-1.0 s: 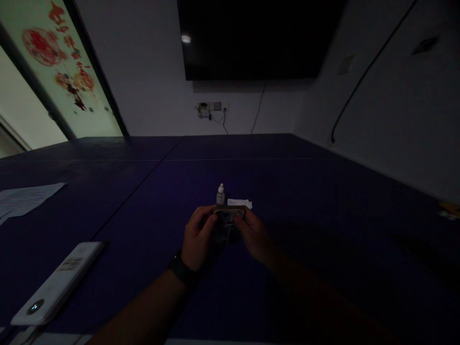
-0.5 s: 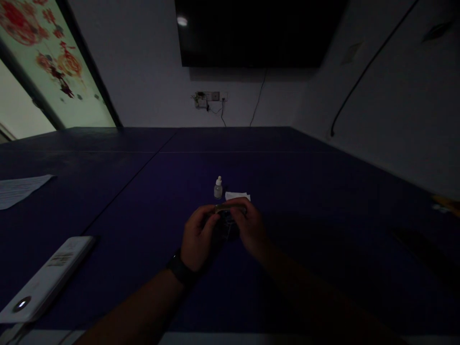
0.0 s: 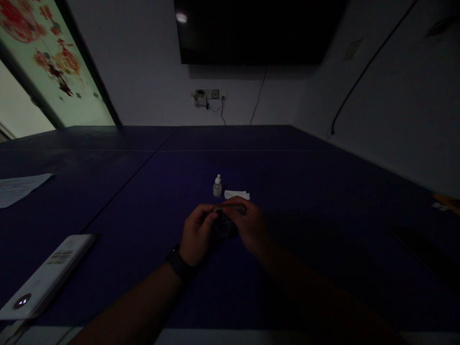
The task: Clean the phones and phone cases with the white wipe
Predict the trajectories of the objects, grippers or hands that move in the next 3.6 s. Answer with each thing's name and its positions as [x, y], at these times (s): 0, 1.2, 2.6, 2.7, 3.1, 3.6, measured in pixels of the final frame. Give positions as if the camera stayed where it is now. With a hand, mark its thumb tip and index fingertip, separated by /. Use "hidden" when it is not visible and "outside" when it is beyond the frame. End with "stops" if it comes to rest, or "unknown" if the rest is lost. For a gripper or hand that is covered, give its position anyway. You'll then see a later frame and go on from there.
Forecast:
smartphone in patterned case: [226, 219] [211, 216] [221, 214] [222, 218] [222, 221] [223, 223]
left hand: [218, 212]/[220, 213] [213, 217]/[211, 207] [218, 217]/[217, 207] [222, 221]/[223, 212] [225, 226]/[225, 218] [228, 227]/[225, 221]
right hand: [221, 208]/[223, 209] [215, 223]/[215, 209] [229, 216]/[228, 204] [224, 220]/[225, 210] [220, 222]/[222, 217] [226, 216]/[228, 218]

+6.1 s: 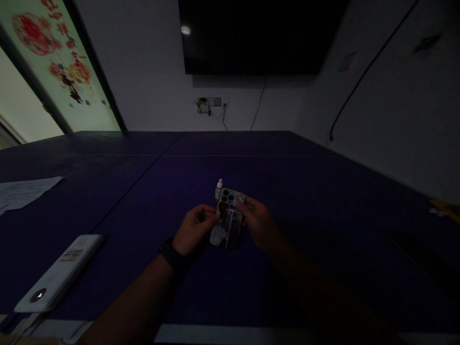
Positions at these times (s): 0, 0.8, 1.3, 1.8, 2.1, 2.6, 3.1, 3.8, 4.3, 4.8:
smartphone in patterned case: [228, 218] [227, 239] stops
left hand: [221, 216]/[217, 216] [221, 236]/[212, 242] [217, 237]/[211, 244] [217, 223]/[208, 239] [208, 214]/[205, 221] [208, 213]/[211, 213] [208, 211]/[208, 205] [204, 210]/[205, 200] stops
right hand: [235, 203]/[232, 201] [228, 222]/[230, 222] [229, 223]/[231, 223] [233, 214]/[235, 216] [246, 203]/[243, 204] [244, 204]/[248, 193] [243, 204]/[250, 192] [243, 204]/[250, 191] stops

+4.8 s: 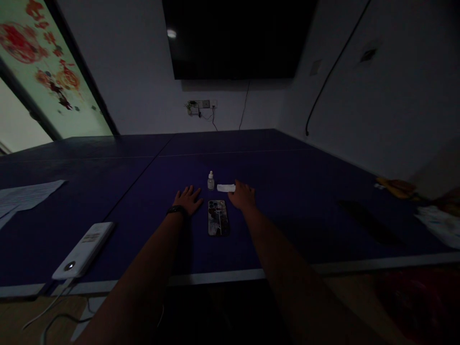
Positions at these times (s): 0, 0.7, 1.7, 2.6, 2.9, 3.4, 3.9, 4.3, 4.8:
smartphone in patterned case: [218, 217] [218, 217] [218, 217] [218, 217] [218, 217] [218, 217] [218, 217] [216, 219] [223, 206]
right hand: [230, 192]/[235, 181] [230, 192]/[236, 183] [230, 192]/[235, 183] [235, 189]/[236, 180] [228, 190]/[224, 186] [221, 199]/[218, 198] [221, 198]/[222, 199] [202, 216]/[213, 203] [214, 196]/[214, 193]

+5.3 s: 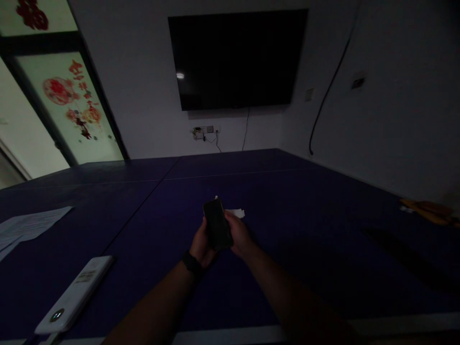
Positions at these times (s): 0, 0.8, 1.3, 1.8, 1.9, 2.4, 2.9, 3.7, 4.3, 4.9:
smartphone in patterned case: [218, 225] [213, 225] [212, 224] [211, 223] [211, 223] [213, 225] [215, 226] [216, 225] [223, 230] [220, 236]
left hand: [208, 216]/[223, 213] [204, 215]/[219, 216] [203, 215]/[218, 214] [202, 214]/[217, 213] [201, 214]/[217, 213] [203, 215]/[218, 214] [206, 215]/[222, 214] [206, 214]/[219, 209] [215, 221]/[213, 209] [220, 223]/[223, 215]
right hand: [222, 213]/[216, 215] [229, 210]/[230, 222] [226, 217]/[221, 215] [225, 219]/[221, 227] [225, 219]/[220, 225] [229, 214]/[224, 215] [224, 219]/[222, 219] [224, 215]/[222, 217] [224, 216]/[226, 221] [219, 216]/[224, 214]

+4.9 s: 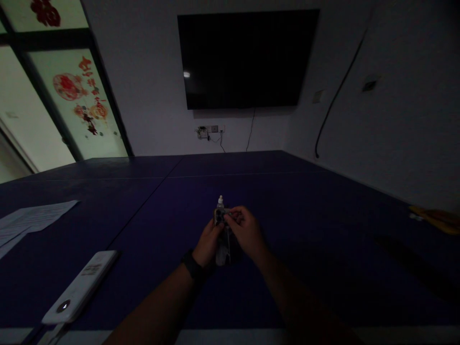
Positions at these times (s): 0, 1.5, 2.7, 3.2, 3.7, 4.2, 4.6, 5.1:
smartphone in patterned case: [225, 236] [228, 250] [230, 251] [226, 231] [228, 234] [230, 245] stops
left hand: [226, 223]/[227, 215] [224, 225]/[217, 233] [229, 224]/[219, 232] [220, 221]/[219, 219] [224, 235]/[223, 233] [223, 251]/[221, 248] [222, 253]/[220, 252] [224, 254]/[224, 248]
right hand: [224, 216]/[229, 214] [216, 219]/[217, 218] [218, 225]/[219, 223] [226, 218]/[224, 214] [233, 232]/[235, 226] [235, 244]/[240, 243] [235, 247]/[239, 247] [235, 246]/[230, 243]

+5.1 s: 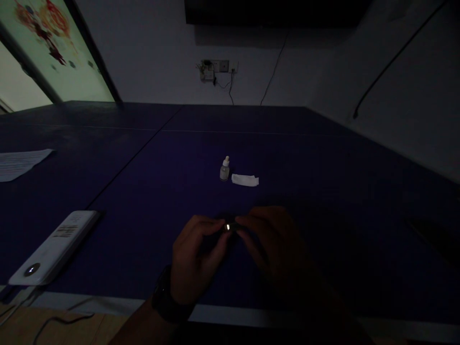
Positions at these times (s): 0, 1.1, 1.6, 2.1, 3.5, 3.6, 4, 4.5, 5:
smartphone in patterned case: [231, 227] [228, 222] [230, 218] [227, 220] [233, 216] [234, 216] [240, 219] stops
left hand: [227, 234]/[228, 229] [223, 225]/[222, 219] [222, 225]/[225, 218] [218, 225]/[223, 219] [229, 220]/[228, 219] [229, 222]/[228, 220] [232, 225]/[235, 219] [232, 223]/[235, 216] [229, 223]/[234, 218]
right hand: [244, 229]/[236, 224] [237, 219]/[234, 227] [233, 217]/[233, 221] [235, 216]/[232, 225] [242, 219]/[250, 213] [241, 222]/[251, 213] [240, 224]/[251, 219] [242, 220]/[253, 212] [242, 220]/[253, 211]

